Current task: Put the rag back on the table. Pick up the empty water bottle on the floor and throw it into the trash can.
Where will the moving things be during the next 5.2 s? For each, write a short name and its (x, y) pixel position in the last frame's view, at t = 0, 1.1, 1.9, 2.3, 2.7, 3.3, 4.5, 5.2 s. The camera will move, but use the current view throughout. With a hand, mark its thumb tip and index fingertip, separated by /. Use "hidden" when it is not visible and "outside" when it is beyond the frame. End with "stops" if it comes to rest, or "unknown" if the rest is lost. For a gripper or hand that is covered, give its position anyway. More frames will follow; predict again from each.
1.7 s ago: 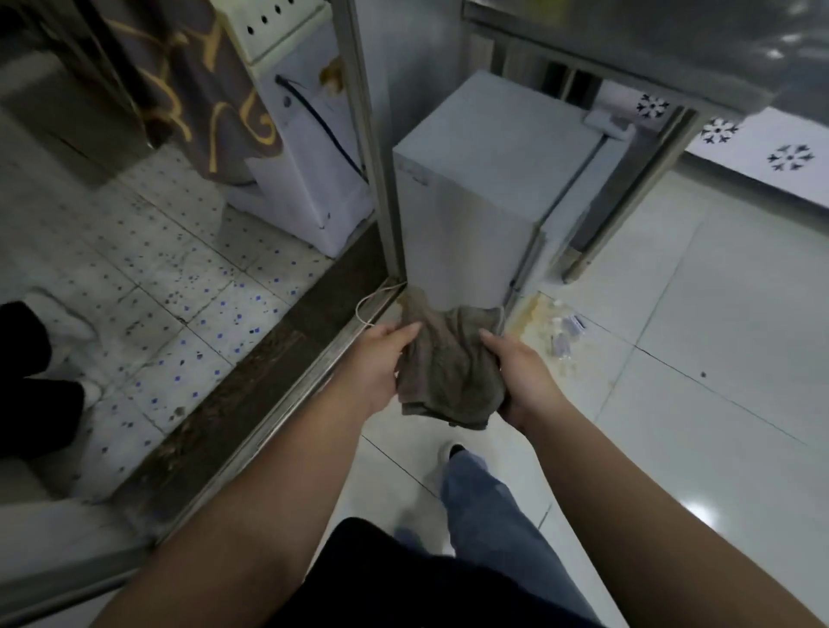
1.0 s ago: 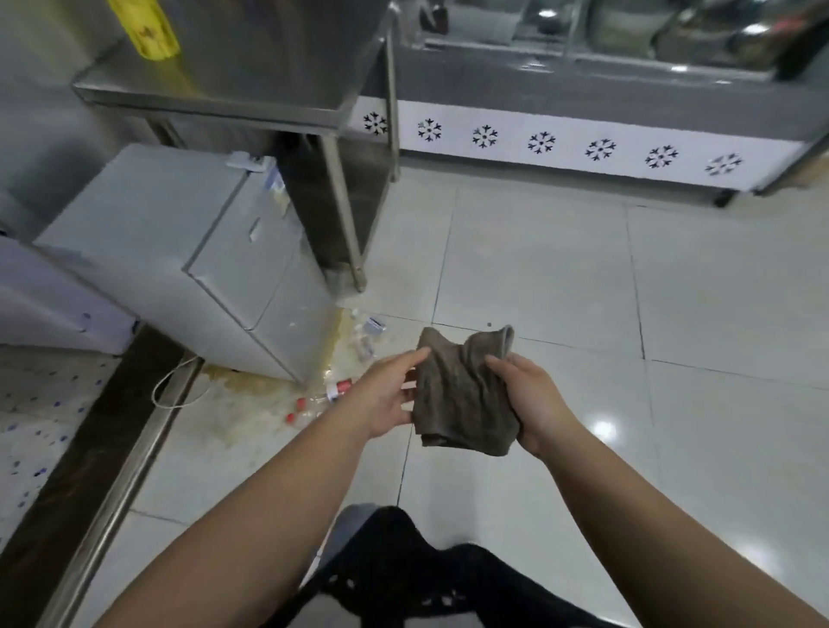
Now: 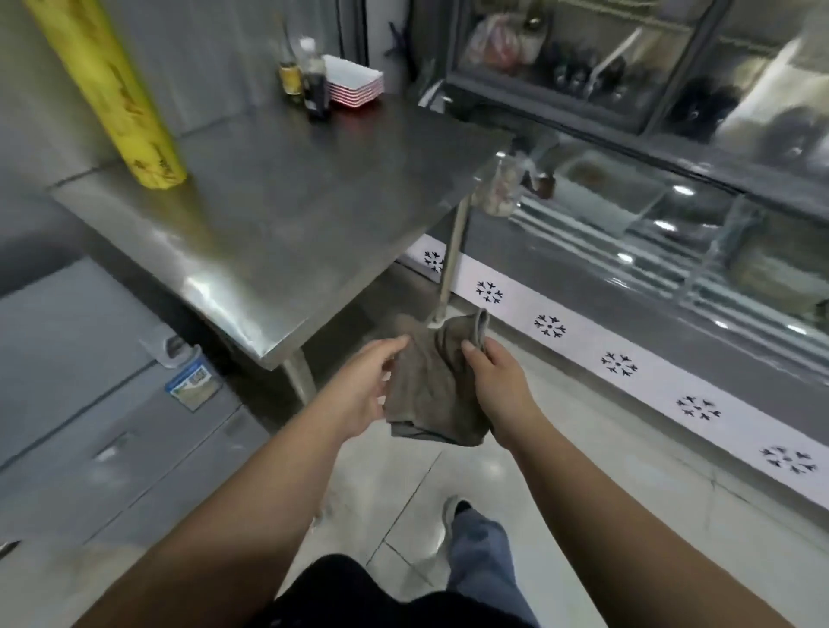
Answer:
gray-brown rag: (437, 381) (287, 257) (296, 266) stops
clear bottle with white cap and blue label: (287, 537) (287, 537) (287, 537) (287, 537) (287, 537) (287, 537) (260, 562) outside
clear bottle with white cap and blue label: (311, 508) (311, 508) (311, 508) (311, 508) (311, 508) (311, 508) (299, 531) outside
left hand: (409, 335)/(415, 343) (250, 240)/(261, 252) (329, 313)/(336, 312) (302, 470)/(307, 462) outside (181, 585)/(176, 578) (260, 542)/(251, 560) outside
right hand: (463, 340)/(448, 341) (282, 215)/(273, 224) (377, 262)/(374, 270) (358, 374)/(364, 380) (302, 491)/(306, 490) (251, 498)/(266, 492) (277, 528)/(291, 507) outside/(323, 608)

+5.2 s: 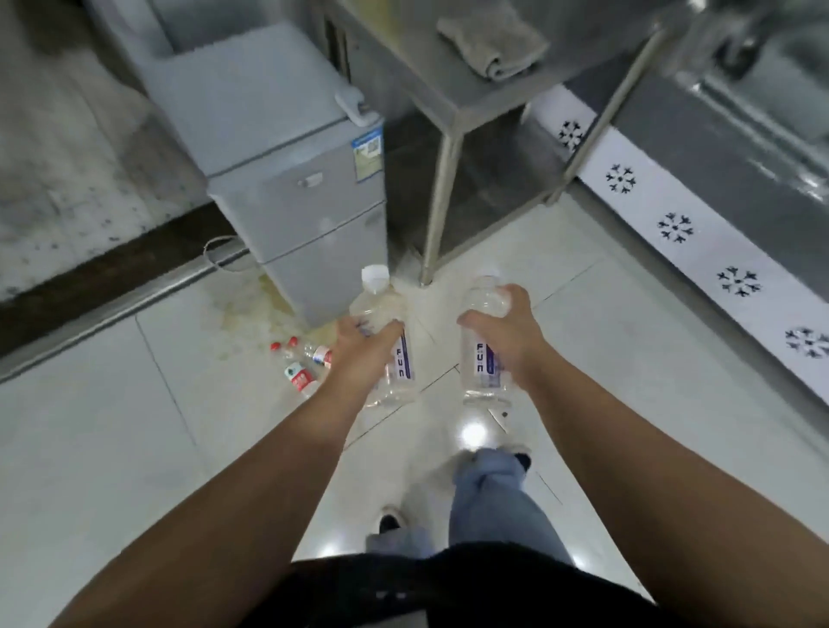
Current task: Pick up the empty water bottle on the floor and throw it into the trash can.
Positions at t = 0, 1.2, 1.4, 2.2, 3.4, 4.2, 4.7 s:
clear bottle with white cap and blue label: (383, 341) outside outside outside outside outside outside
clear bottle with white cap and blue label: (484, 343) outside hidden hidden outside outside outside
left hand: (398, 314)/(372, 317) outside outside unknown

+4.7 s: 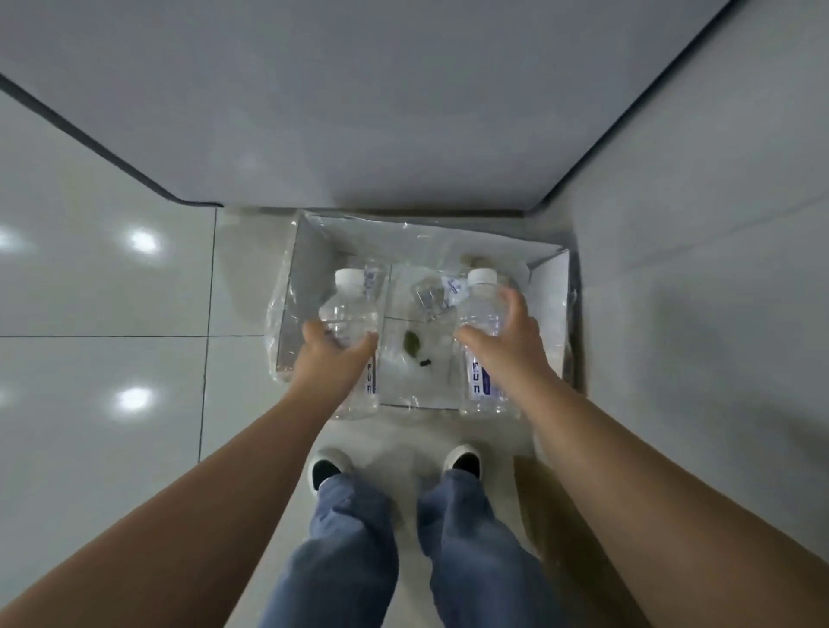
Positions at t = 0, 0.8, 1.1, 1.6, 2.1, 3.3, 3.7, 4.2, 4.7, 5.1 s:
clear bottle with white cap and blue label: (484, 344) (435, 359) (433, 363) (433, 363) hidden hidden hidden hidden hidden hidden
left hand: (372, 333)/(331, 327) (383, 340)/(374, 308) (334, 306)/(326, 269) unknown
right hand: (457, 325)/(492, 284) (425, 346)/(434, 321) (434, 324)/(442, 294) unknown

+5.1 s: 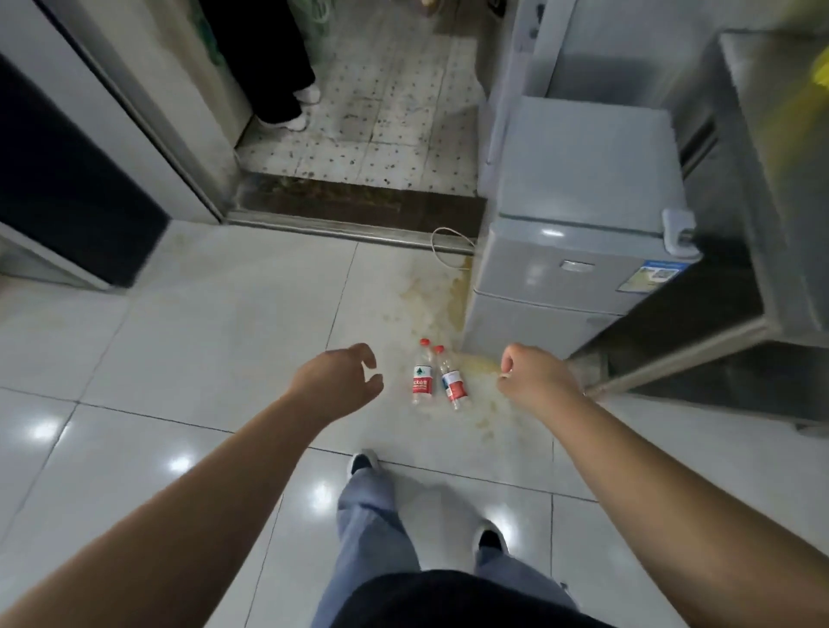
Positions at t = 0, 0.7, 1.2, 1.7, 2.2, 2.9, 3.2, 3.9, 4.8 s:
clear bottle with red cap and red-white label: (422, 374) (422, 374) (424, 374) (398, 346) (407, 291) outside outside hidden hidden
clear bottle with red cap and red-white label: (452, 379) (452, 379) (447, 379) (452, 366) (491, 339) outside hidden hidden hidden
left hand: (377, 368)/(371, 358) (406, 358)/(395, 354) (431, 382)/(422, 391) (404, 354)/(384, 345) (403, 308)/(385, 284) outside/(638, 590) outside unknown
right hand: (509, 370)/(505, 365) (464, 379)/(473, 377) (439, 391)/(456, 389) (441, 371)/(468, 374) (469, 343)/(513, 358) outside outside unknown

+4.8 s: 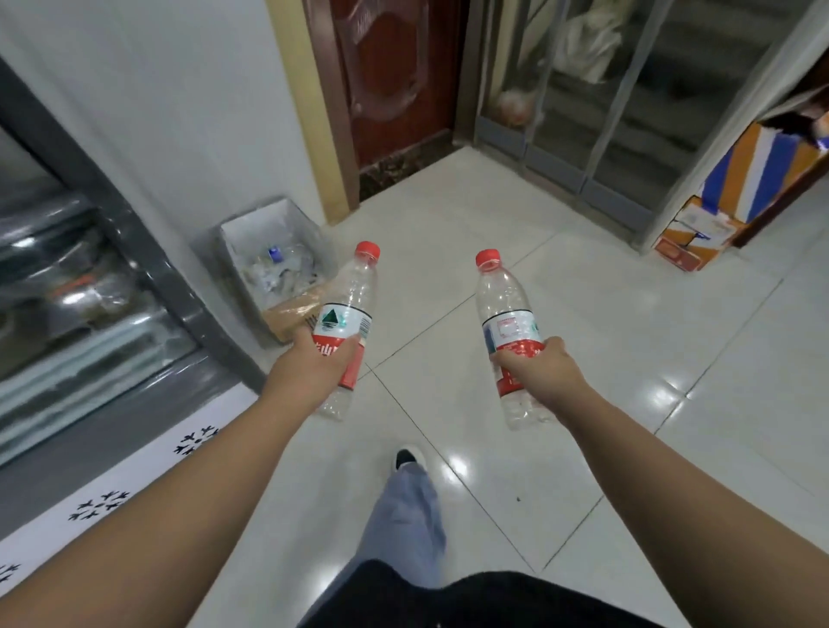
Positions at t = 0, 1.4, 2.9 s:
clear bottle with red cap and red-white label: (343, 329) (274, 137) (282, 243)
clear bottle with red cap and red-white label: (512, 338) (322, 88) (268, 217)
left hand: (354, 331)/(315, 332) (282, 130)/(271, 153) (284, 233)/(294, 252)
right hand: (493, 352)/(527, 347) (323, 91)/(332, 93) (278, 214)/(265, 213)

